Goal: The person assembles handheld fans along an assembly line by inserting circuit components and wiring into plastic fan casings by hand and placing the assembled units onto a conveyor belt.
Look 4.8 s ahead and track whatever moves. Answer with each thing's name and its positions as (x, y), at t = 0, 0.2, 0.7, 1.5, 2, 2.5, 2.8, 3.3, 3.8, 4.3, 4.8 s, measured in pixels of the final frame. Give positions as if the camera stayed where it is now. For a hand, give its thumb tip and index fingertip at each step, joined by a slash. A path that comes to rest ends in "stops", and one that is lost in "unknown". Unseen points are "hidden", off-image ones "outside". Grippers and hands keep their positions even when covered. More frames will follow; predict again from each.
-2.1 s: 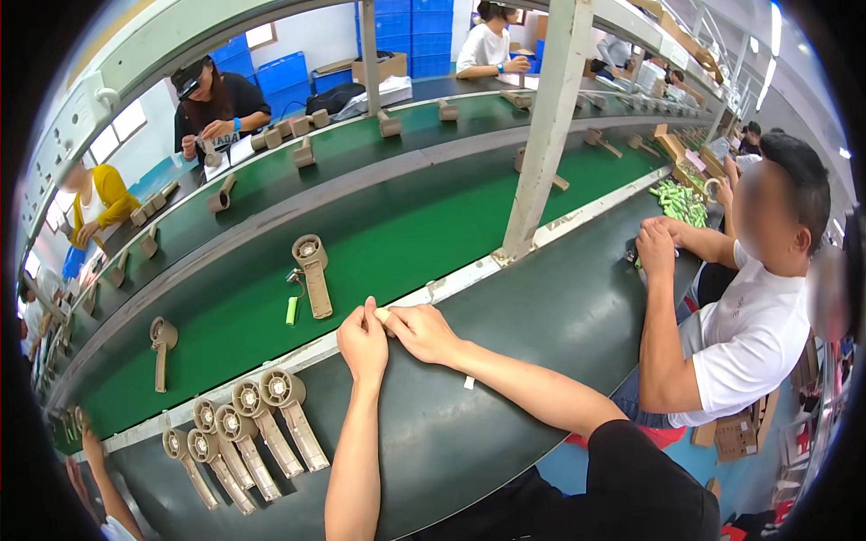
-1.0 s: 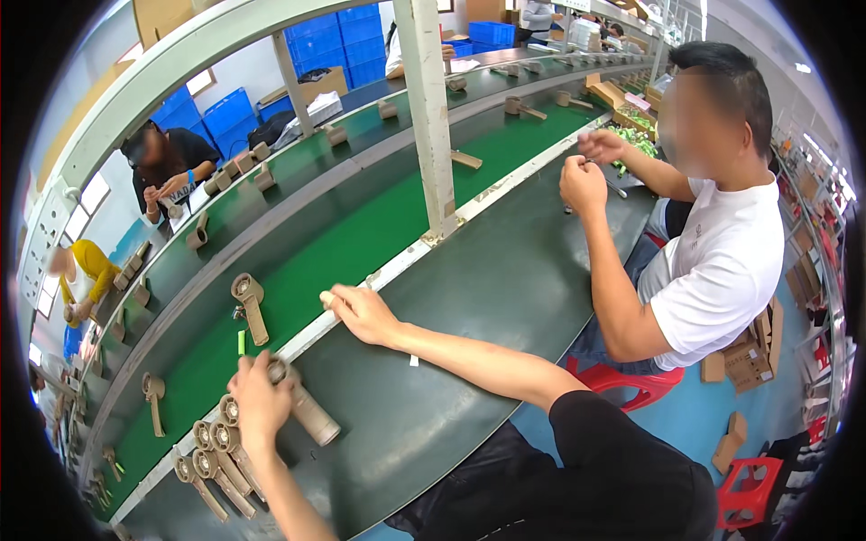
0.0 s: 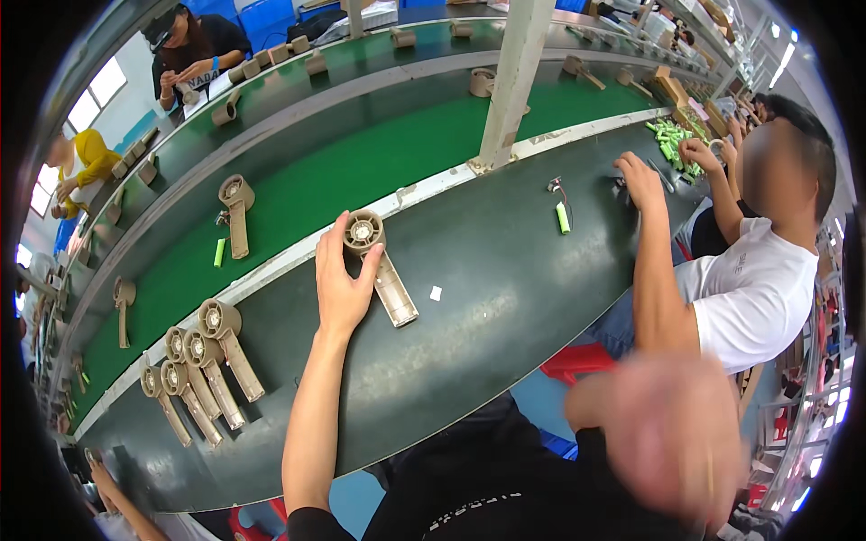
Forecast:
beige fan casing: (379, 265) (371, 266) (375, 263) (375, 263) (375, 263) (375, 263) (375, 263) (369, 264) (372, 260) (360, 236) (239, 206)
circuit board wired to green battery: (559, 206) (559, 206) (472, 222) (361, 262) (342, 277) (353, 276) (351, 274) (351, 269) (357, 263) (344, 236) (227, 214)
left hand: (366, 253)/(334, 220) (367, 250)/(336, 219) (395, 246)/(390, 216) (375, 263)/(368, 265) (354, 265)/(353, 255) (365, 281)/(356, 258) (365, 280)/(355, 254) (365, 278)/(358, 251) (370, 277)/(367, 251) (351, 254)/(329, 227) (242, 213)/(215, 202)
right hand: (580, 216)/(580, 203) (545, 178)/(554, 157) (471, 205)/(462, 200) (387, 262)/(377, 248) (376, 254)/(372, 248) (375, 263)/(374, 256) (373, 261)/(371, 255) (377, 258)/(373, 251) (379, 257)/(375, 251) (399, 231)/(395, 218) (392, 182)/(398, 177)

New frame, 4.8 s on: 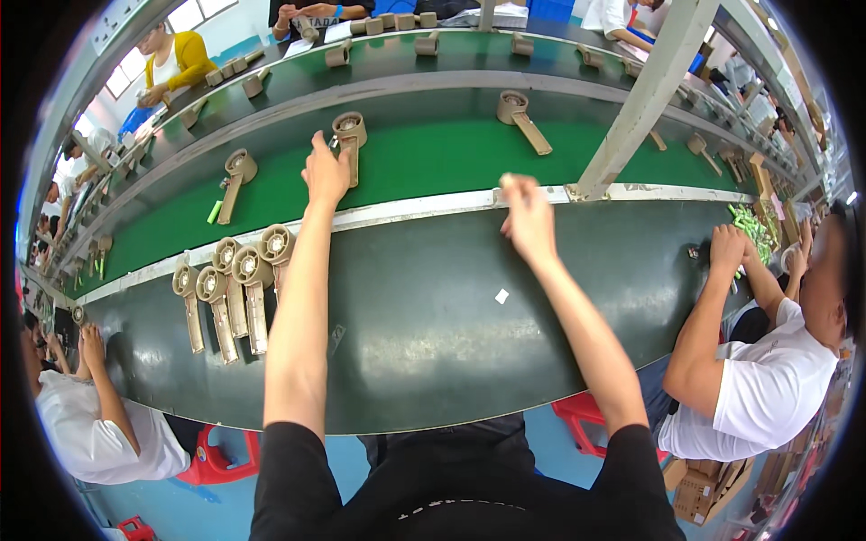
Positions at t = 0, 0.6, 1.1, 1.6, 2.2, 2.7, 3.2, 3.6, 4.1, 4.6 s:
beige fan casing: (349, 143) (279, 172) stops
beige fan casing: (522, 120) (453, 163) (400, 281) (427, 275) (443, 270) stops
circuit board wired to green battery: (334, 146) (265, 195) stops
circuit board wired to green battery: hidden hidden hidden (707, 270) (670, 274) (460, 282) (419, 287) (396, 289) (404, 287) (405, 289)
left hand: (352, 147)/(329, 127) (394, 212)/(390, 201) (443, 253)/(416, 200) (440, 253)/(419, 200) (450, 246)/(435, 200) (477, 277)/(479, 227) (432, 287)/(431, 279) (426, 264)/(425, 267) (429, 266)/(429, 270) (418, 265)/(432, 258)
right hand: (515, 180)/(524, 177) (504, 198)/(492, 200) (480, 274)/(478, 281) (487, 234)/(492, 232) (679, 231)/(690, 236) (506, 242)/(488, 243) (467, 254)/(464, 244) (445, 273)/(440, 262) (442, 270)/(443, 261) (447, 267)/(446, 258)

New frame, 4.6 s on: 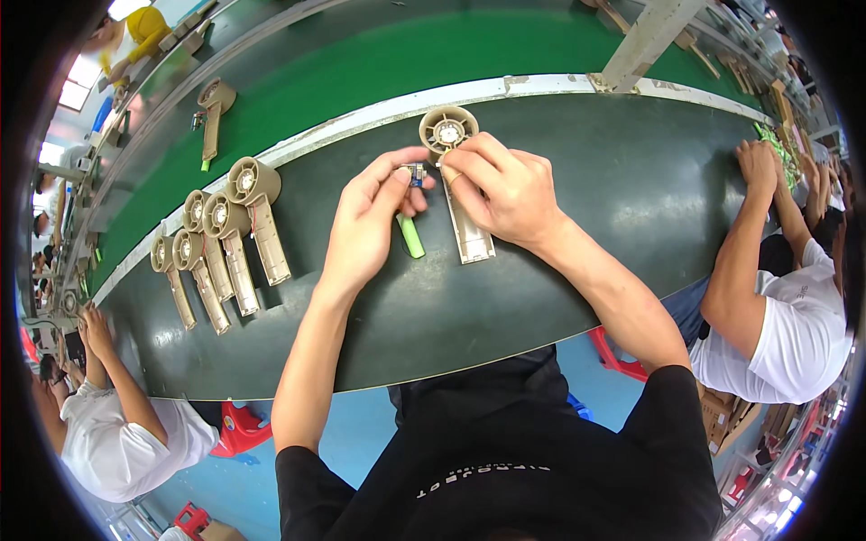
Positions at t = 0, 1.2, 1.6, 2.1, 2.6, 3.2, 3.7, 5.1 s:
beige fan casing: (460, 183) (460, 183) (460, 183) (439, 190) (431, 188) (419, 189) (415, 189) (299, 52)
beige fan casing: (610, 15) (610, 15) (610, 15) (610, 15) (610, 15) (610, 15) (610, 15) outside
circuit board wired to green battery: (413, 206) (415, 193) (408, 198) (401, 206) (396, 203) (388, 199) (390, 201) (276, 67)
left hand: (417, 174)/(431, 164) (422, 191)/(425, 158) (427, 190)/(424, 160) (422, 191)/(424, 158) (415, 189)/(422, 159) (414, 183)/(421, 151) (414, 186)/(423, 155) (340, 91)/(322, 68)
right hand: (452, 172)/(450, 161) (445, 166)/(448, 158) (448, 166)/(443, 155) (445, 168)/(439, 159) (441, 165)/(436, 157) (438, 162)/(434, 154) (440, 165)/(433, 156) (496, 9)/(507, 15)

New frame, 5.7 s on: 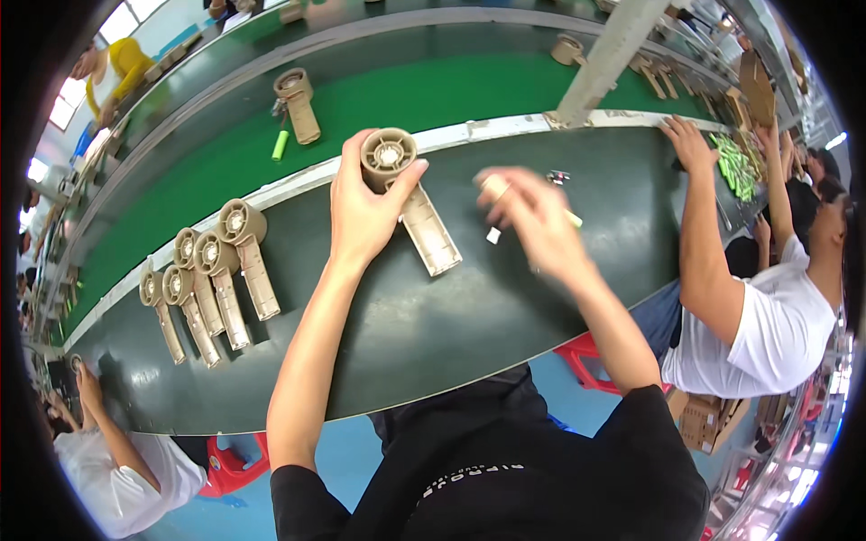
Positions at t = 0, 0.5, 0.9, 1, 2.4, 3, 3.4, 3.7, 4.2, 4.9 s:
beige fan casing: (409, 200) (414, 228) (414, 228) (414, 228) (414, 228) (414, 228) (411, 242) (406, 246) (406, 239) (354, 90)
circuit board wired to green battery: (564, 197) (504, 190) (355, 221) (357, 223) (383, 240) (377, 239) (375, 248) (371, 254) (366, 255) (318, 103)
left hand: (419, 168)/(378, 136) (472, 210)/(445, 141) (377, 209)/(386, 197) (398, 233)/(392, 222) (390, 244)/(384, 216) (393, 245)/(386, 220) (396, 249)/(393, 220) (395, 252)/(394, 223) (395, 241)/(392, 210) (317, 109)/(294, 97)
right hand: (488, 189)/(483, 177) (536, 166)/(531, 156) (445, 176)/(440, 169) (432, 205)/(430, 195) (406, 223)/(403, 216) (407, 225)/(404, 220) (412, 226)/(409, 221) (412, 229)/(407, 221) (413, 221)/(417, 213) (344, 89)/(363, 91)

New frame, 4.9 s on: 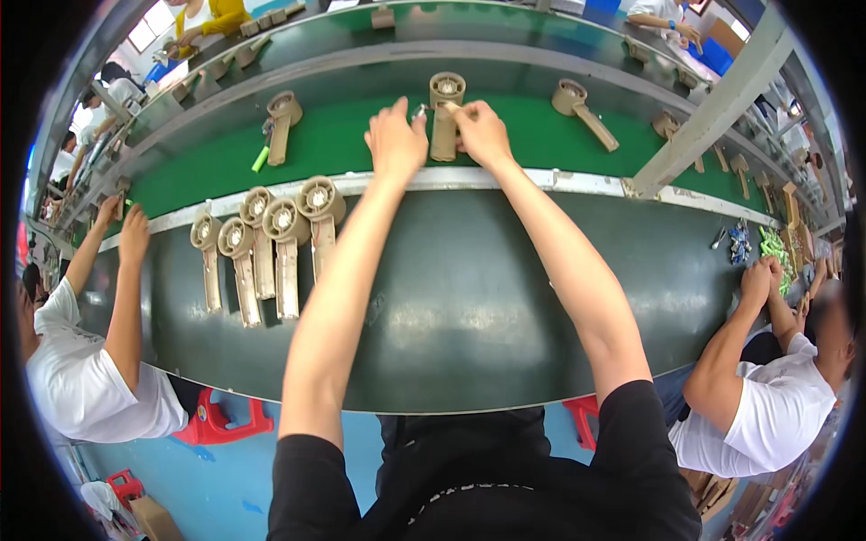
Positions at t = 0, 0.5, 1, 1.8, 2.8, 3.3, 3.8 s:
beige fan casing: (445, 114) (416, 107) (265, 140) stops
beige fan casing: (582, 112) (557, 113) (478, 233) (482, 241) (493, 232) stops
circuit board wired to green battery: (421, 116) (377, 137) stops
circuit board wired to green battery: hidden hidden hidden (719, 273) (516, 272) (475, 294) (502, 234)
left hand: (408, 121)/(387, 104) (430, 150)/(415, 121) (172, 258)/(133, 139) (485, 211)/(450, 165) (508, 244)/(516, 240) (462, 238)/(480, 231) (505, 255)/(501, 244)
right hand: (435, 110)/(450, 117) (548, 129)/(559, 126) (479, 265)/(500, 233) (675, 246)/(678, 245) (507, 310)/(510, 296) (495, 323)/(491, 305) (524, 250)/(514, 229)

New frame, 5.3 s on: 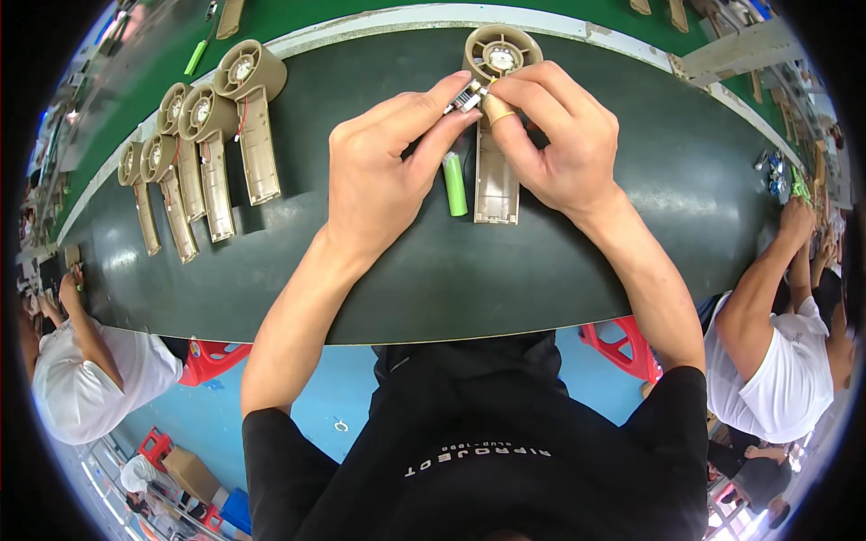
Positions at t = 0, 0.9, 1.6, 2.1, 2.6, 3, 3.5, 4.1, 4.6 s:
beige fan casing: (499, 127) (493, 131) (506, 93) outside outside stops
beige fan casing: (640, 7) (640, 7) (640, 7) outside (508, 107) (535, 122) stops
circuit board wired to green battery: (460, 142) (455, 147) (480, 77) (339, 7) outside stops
circuit board wired to green battery: hidden hidden (730, 195) (730, 195) (726, 177) (723, 160) (446, 89) (483, 101) (497, 106)
left hand: (456, 119)/(465, 78) (476, 129)/(477, 84) (480, 108)/(454, 47) outside (544, 66)/(525, 18) (615, 91)/(614, 51) (504, 90)/(516, 71) (499, 105)/(493, 83) (491, 126)/(501, 81)
right hand: (496, 105)/(496, 90) (503, 96)/(500, 87) outside (561, 30)/(549, 31) (711, 150)/(728, 149) (739, 164)/(730, 132) (583, 99)/(572, 87) (519, 112)/(517, 96) (520, 111)/(519, 107)

